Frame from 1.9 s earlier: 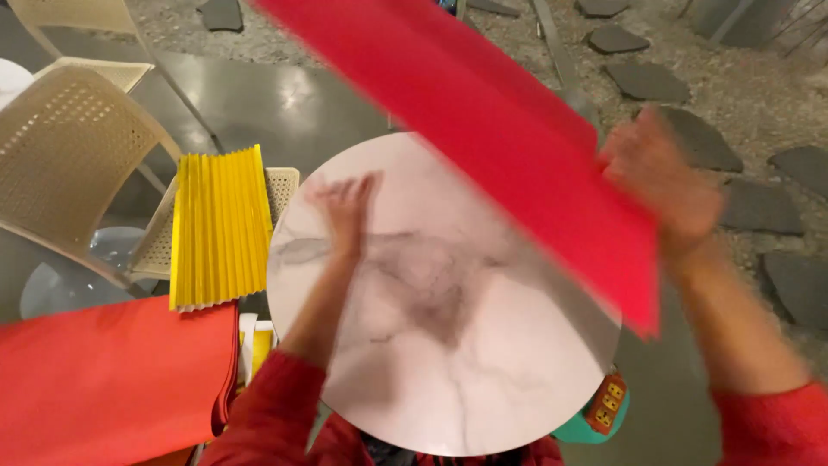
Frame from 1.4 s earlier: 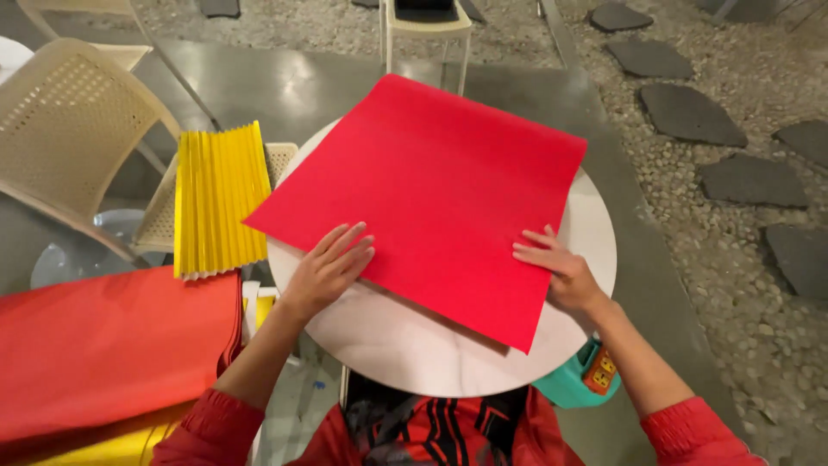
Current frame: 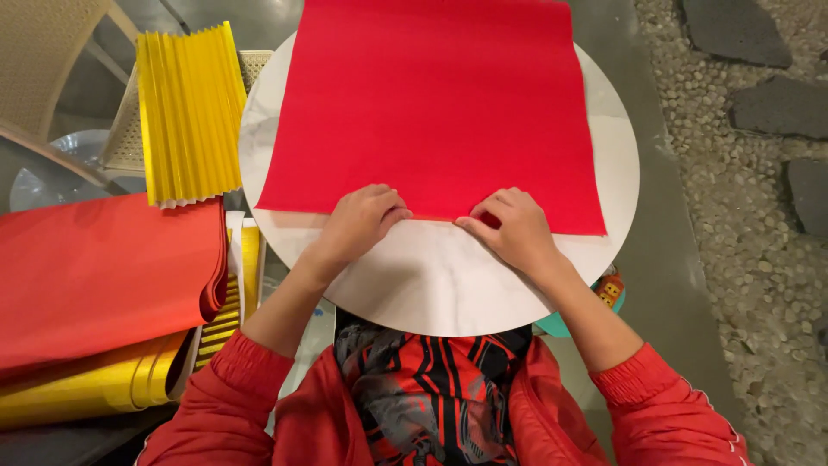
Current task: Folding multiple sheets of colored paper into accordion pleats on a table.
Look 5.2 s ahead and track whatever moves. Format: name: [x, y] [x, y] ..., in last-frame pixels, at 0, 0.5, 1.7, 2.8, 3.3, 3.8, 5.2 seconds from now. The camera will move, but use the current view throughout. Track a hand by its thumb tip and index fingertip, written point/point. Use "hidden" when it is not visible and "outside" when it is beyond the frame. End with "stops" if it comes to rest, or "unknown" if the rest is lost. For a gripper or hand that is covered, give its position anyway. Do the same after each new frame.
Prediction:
large red paper sheet: [433, 106] [436, 101] [442, 89] hidden outside [469, 81] [438, 96]
left hand: [410, 212]/[405, 209] [426, 221]/[427, 219] [416, 202]/[422, 197] unknown
right hand: [463, 217]/[475, 217] [463, 216]/[454, 203] [435, 249]/[431, 236] [575, 55]/[577, 57] [472, 126]/[475, 121] [606, 169]/[594, 153] [453, 207]/[453, 194]

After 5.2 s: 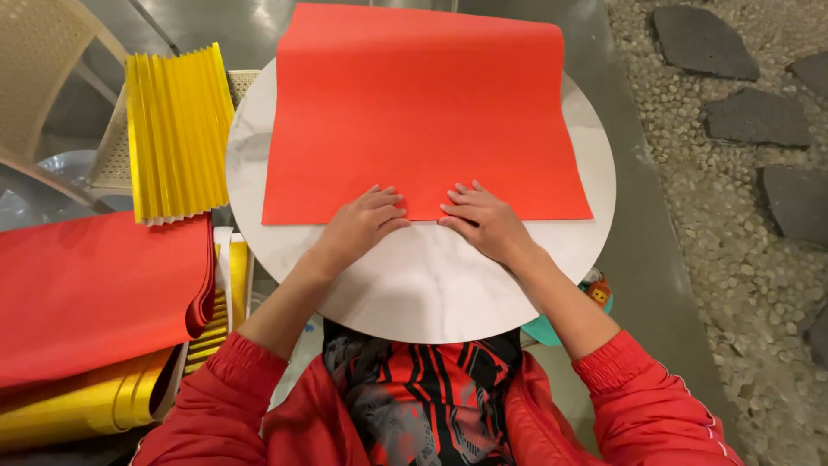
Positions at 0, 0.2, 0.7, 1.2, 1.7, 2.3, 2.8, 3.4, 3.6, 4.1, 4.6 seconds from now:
large red paper sheet: [423, 114] [422, 113] [420, 105] [420, 100] [422, 88] [427, 64] outside [457, 81] [432, 76] [409, 94] [430, 95]
left hand: [410, 223]/[405, 213] [408, 221]/[402, 217] [392, 188]/[392, 189] [412, 203]/[410, 194] [424, 182]/[429, 176] [336, 134]/[348, 139] unknown
right hand: [441, 221]/[441, 208] [440, 217]/[443, 212] [439, 192]/[448, 194] [438, 190]/[448, 191] [448, 211]/[453, 221] [595, 98]/[697, 51] [604, 60]/[621, 93] [561, 90]/[562, 102] [544, 98]/[549, 116] [642, 122]/[554, 128] [571, 137]/[557, 146]

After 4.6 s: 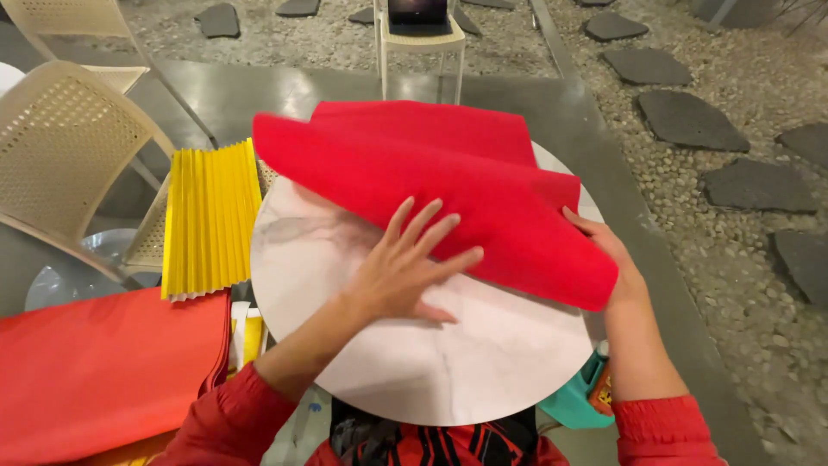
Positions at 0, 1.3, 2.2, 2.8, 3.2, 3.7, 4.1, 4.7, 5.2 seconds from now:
large red paper sheet: [433, 181] [425, 208] [437, 171] [437, 174] [430, 175] [430, 175] [430, 171] [432, 172] [433, 178]
left hand: [452, 317]/[481, 251] [435, 319]/[435, 314] [411, 249]/[405, 246] [407, 261]/[410, 260] [414, 286]/[412, 255] [333, 272]/[310, 245] [413, 286]/[409, 258] [413, 280]/[407, 275] [335, 262]/[329, 269]
right hand: [562, 214]/[551, 221] [455, 331]/[450, 315] [447, 253]/[449, 248] [447, 260]/[443, 247] [422, 283]/[423, 255] [419, 284]/[420, 258] [420, 283]/[415, 259] stops

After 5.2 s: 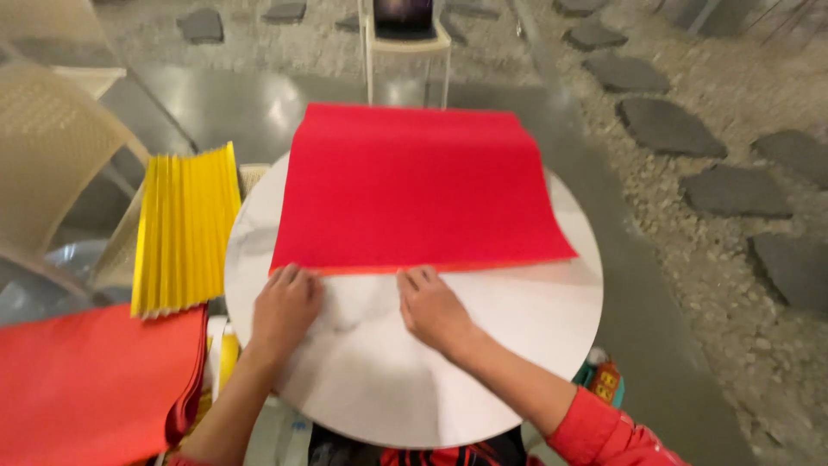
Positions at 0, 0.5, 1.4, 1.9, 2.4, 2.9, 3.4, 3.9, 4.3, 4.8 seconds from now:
large red paper sheet: [417, 184] [419, 184] [415, 182] [418, 182] [419, 183] [421, 183] [421, 172] [420, 160] [484, 15] [437, 99]
left hand: [316, 273]/[310, 280] [401, 287]/[402, 265] [411, 286]/[410, 264] [410, 287]/[410, 266] [365, 280]/[368, 272] [352, 270]/[332, 265] [412, 259]/[421, 244] [424, 216]/[441, 196] [374, 32]/[383, 43] [356, 220]/[362, 220]
right hand: [404, 290]/[399, 270] [412, 292]/[408, 267] [462, 292]/[469, 261] [491, 281]/[509, 248] [459, 290]/[455, 271] [540, 273]/[549, 266] [506, 275]/[494, 280] [481, 190]/[474, 185] [429, 191]/[400, 209] [517, 201]/[524, 200]

